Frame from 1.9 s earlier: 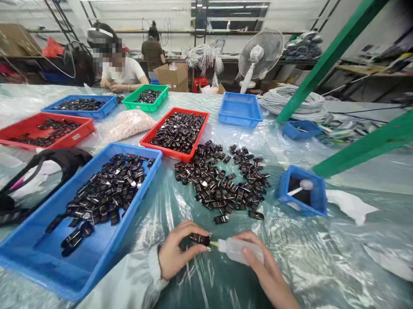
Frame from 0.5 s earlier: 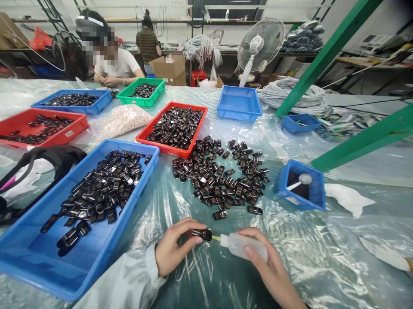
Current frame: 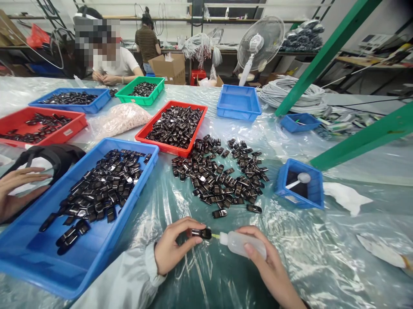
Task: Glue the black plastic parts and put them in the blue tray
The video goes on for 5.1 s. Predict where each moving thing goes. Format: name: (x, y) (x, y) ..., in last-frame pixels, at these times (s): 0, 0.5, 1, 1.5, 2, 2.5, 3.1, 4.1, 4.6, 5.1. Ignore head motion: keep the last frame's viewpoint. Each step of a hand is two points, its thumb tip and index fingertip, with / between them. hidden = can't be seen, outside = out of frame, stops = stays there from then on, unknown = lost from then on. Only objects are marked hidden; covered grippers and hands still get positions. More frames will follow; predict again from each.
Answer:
translucent glue bottle: (243, 245) (253, 223) (255, 223) (255, 223) (255, 223) (255, 223) (255, 223) (255, 223) (255, 223) (252, 230)
black plastic part: (201, 233) (170, 198) (171, 200) (177, 206) (184, 221) (187, 226) (190, 233) (127, 202) hidden hidden
left hand: (202, 236)/(206, 227) (169, 200)/(171, 191) (171, 202)/(175, 196) (176, 207)/(181, 201) (182, 225)/(189, 214) (184, 232)/(192, 218) (186, 237)/(196, 224) (130, 211)/(128, 191) (179, 193)/(187, 185) (181, 184)/(186, 178)
right hand: (243, 238)/(236, 235) (252, 230)/(252, 215) (224, 244)/(219, 238) (197, 194)/(197, 199) (200, 216)/(197, 214) (199, 225)/(197, 220) (203, 234)/(204, 232) (207, 266)/(205, 258) (271, 233)/(280, 216) (247, 234)/(248, 221)

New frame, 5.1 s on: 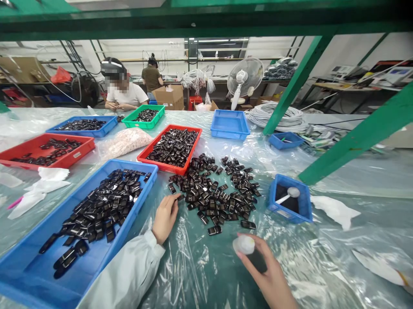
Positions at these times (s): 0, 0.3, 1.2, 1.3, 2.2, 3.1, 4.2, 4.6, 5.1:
translucent glue bottle: (245, 245) (244, 244) (243, 245) (242, 249) (228, 268) (230, 266) (231, 267) (231, 267) (234, 264)
black plastic part: (180, 197) (176, 214) (176, 238) (185, 238) (189, 242) (192, 253) (192, 257) (192, 255) (196, 248)
left hand: (178, 200)/(182, 195) (178, 214)/(179, 209) (187, 227)/(180, 253) (186, 228)/(190, 249) (192, 247)/(199, 237) (199, 260)/(202, 248) (200, 265)/(203, 252) (201, 264)/(202, 249) (192, 249)/(202, 238)
right hand: (240, 250)/(241, 237) (240, 249)/(242, 236) (241, 252)/(243, 238) (241, 256)/(239, 239) (228, 268)/(224, 257) (235, 258)/(230, 258) (235, 259)/(231, 260) (235, 260)/(231, 260) (237, 258)/(234, 256)

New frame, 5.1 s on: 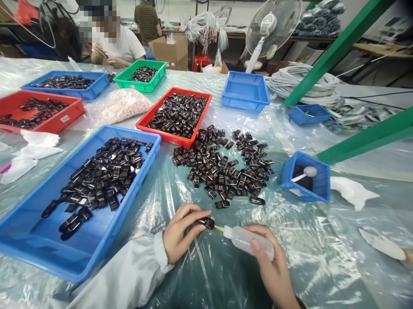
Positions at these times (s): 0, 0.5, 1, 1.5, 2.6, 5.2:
translucent glue bottle: (248, 241) (249, 242) (249, 243) (275, 230) (262, 218) (262, 218)
black plastic part: (205, 222) (205, 225) (205, 227) (186, 200) (187, 203) hidden
left hand: (202, 223)/(212, 213) (203, 228)/(211, 216) (203, 228)/(211, 218) (187, 201)/(192, 196) (189, 205)/(193, 198) (188, 180)/(193, 173)
right hand: (251, 235)/(246, 231) (253, 235)/(247, 231) (253, 236)/(246, 234) (277, 235)/(271, 221) (203, 204)/(198, 210) unknown

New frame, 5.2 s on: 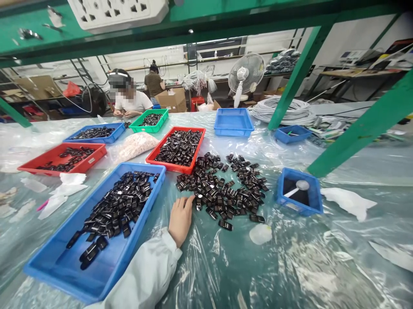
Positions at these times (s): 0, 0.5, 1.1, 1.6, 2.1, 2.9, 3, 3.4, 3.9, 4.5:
translucent glue bottle: (260, 234) (260, 234) (260, 234) (258, 238) (240, 256) (239, 261) (240, 260) (242, 254) (242, 252) (241, 248)
black plastic part: hidden (192, 211) (193, 218) (192, 222) (191, 233) (202, 235) (202, 237) (203, 242) stops
left hand: (190, 203)/(194, 196) (185, 208)/(191, 210) (193, 219)/(197, 212) (193, 220)/(197, 224) (198, 225)/(196, 238) (203, 239)/(208, 230) (205, 242)/(210, 232) (211, 248)/(211, 237) (211, 251)/(211, 240) (211, 252)/(212, 241)

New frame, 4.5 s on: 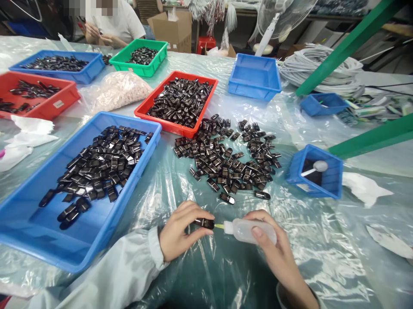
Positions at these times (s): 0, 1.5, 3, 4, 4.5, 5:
translucent glue bottle: (250, 231) (252, 228) (261, 210) stops
black plastic part: (204, 222) (205, 215) (196, 204) (202, 213) (206, 224) hidden
left hand: (214, 232)/(216, 219) (206, 221)/(212, 207) (199, 206)/(203, 199) (204, 215)/(208, 206) (211, 226)/(216, 220) (140, 190)/(138, 166)
right hand: (252, 222)/(246, 222) (253, 222)/(248, 217) (261, 225)/(269, 218) (216, 214)/(216, 217) (219, 227)/(217, 222) (303, 242)/(300, 242)

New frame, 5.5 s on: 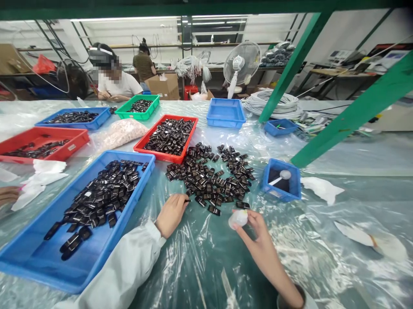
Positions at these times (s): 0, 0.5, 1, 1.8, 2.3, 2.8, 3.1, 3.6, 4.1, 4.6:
translucent glue bottle: (238, 219) (240, 233) (231, 242) (229, 243) (231, 242) (231, 241) (232, 241) (232, 241) (233, 239) (236, 238)
black plastic part: (187, 200) (182, 216) (189, 216) (192, 227) (193, 234) (194, 236) (194, 236) (195, 237) (197, 231) (198, 231)
left hand: (188, 199)/(190, 199) (191, 211)/(186, 218) (193, 219)/(196, 210) (196, 230)/(201, 222) (200, 239)/(202, 228) (200, 239)/(202, 231) (200, 241)/(202, 232) (200, 241)/(206, 226) (195, 233)/(205, 224) (195, 233)/(203, 223)
right hand: (235, 220)/(241, 214) (238, 234)/(240, 222) (225, 245)/(225, 232) (224, 243)/(225, 227) (228, 235)/(228, 234) (227, 233)/(227, 235) (226, 233)/(227, 236) (227, 235)/(227, 234) (229, 236)/(229, 231) (232, 234)/(231, 230)

